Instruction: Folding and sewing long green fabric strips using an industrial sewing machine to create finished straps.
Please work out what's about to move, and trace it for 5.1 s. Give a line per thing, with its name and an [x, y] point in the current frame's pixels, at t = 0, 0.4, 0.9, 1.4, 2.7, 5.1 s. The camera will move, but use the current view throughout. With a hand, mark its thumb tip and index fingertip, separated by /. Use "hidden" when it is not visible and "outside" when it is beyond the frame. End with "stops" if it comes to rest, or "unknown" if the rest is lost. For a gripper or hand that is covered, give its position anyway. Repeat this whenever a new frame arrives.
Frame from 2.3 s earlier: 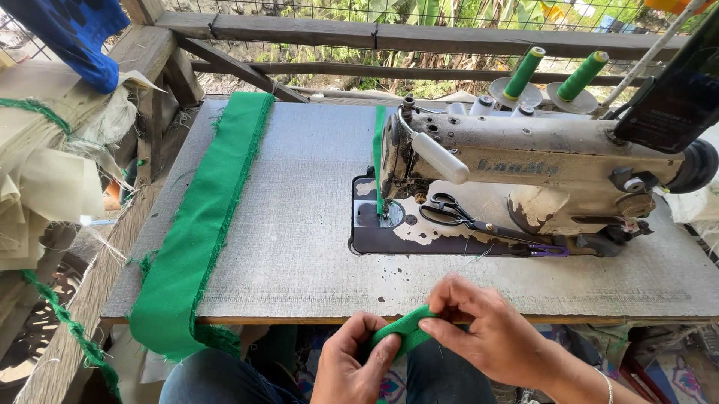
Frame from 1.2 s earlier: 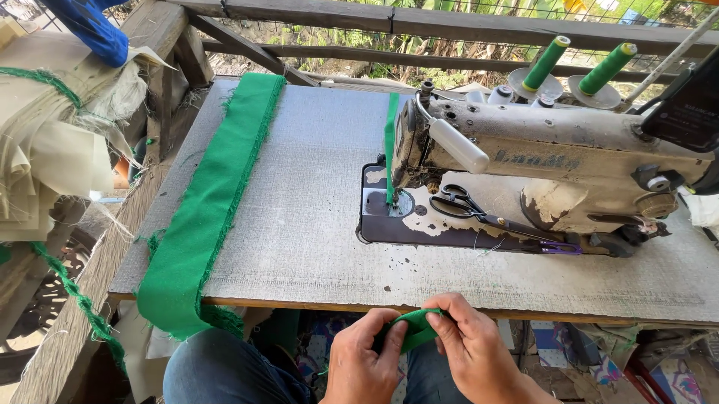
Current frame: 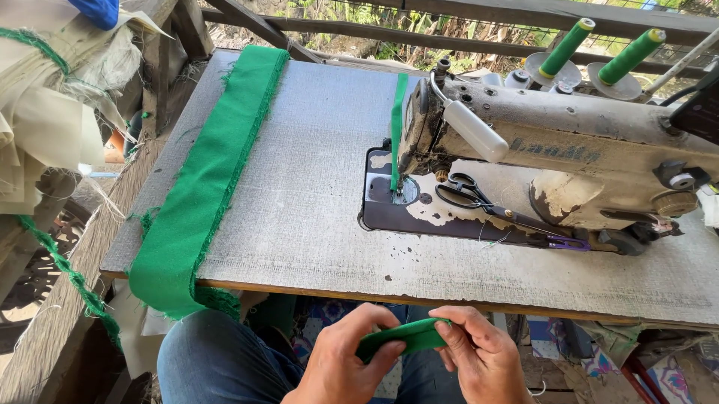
green fabric strip: [409, 336] [410, 339] [409, 342] [412, 346] [388, 256] hidden
left hand: [402, 344]/[398, 325] [397, 341]/[395, 336] [391, 345]/[392, 341] [379, 352]/[392, 354] [398, 287]/[383, 281] unknown
right hand: [442, 328]/[430, 314] [438, 335]/[429, 325] [435, 338]/[423, 331] [439, 340]/[428, 332] [392, 247]/[399, 238] unknown

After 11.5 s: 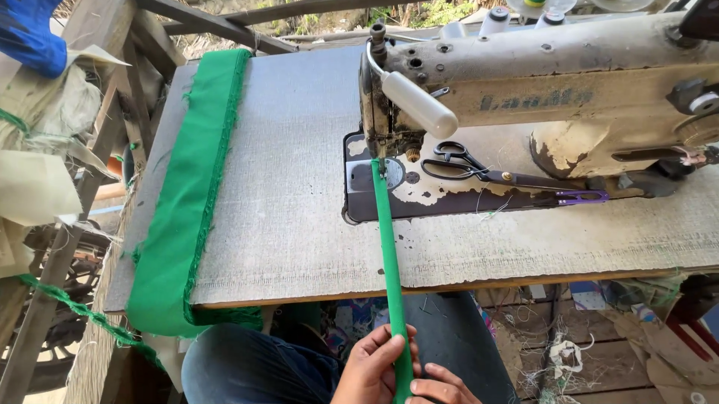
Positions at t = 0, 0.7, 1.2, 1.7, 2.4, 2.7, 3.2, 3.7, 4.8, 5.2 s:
green fabric strip: [391, 269] [388, 275] [387, 266] [382, 241] [375, 220] [370, 236] [394, 292] [392, 286] [383, 285] [379, 282]
left hand: [401, 336]/[411, 334] [393, 258]/[387, 210] [396, 259]/[396, 224] [389, 239]/[390, 203] [383, 212]/[376, 191] [366, 217]/[372, 197] unknown

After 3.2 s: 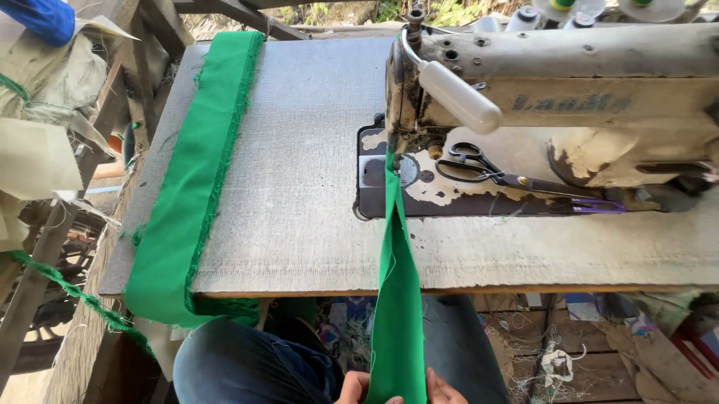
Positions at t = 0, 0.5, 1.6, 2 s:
right hand: [431, 373]/[414, 370] [415, 387]/[417, 379] outside outside

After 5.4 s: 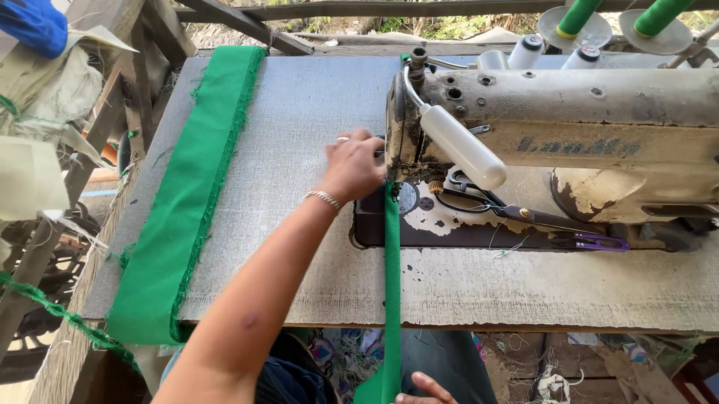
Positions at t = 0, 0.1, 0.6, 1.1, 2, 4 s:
green fabric strip: [392, 281] [395, 283] [393, 294] [392, 261] [389, 170] [394, 288]
left hand: [389, 161]/[383, 151] [381, 165]/[385, 171] [363, 171]/[379, 166] [395, 144]/[397, 127] [375, 46]/[391, 41] [388, 400]/[394, 397]

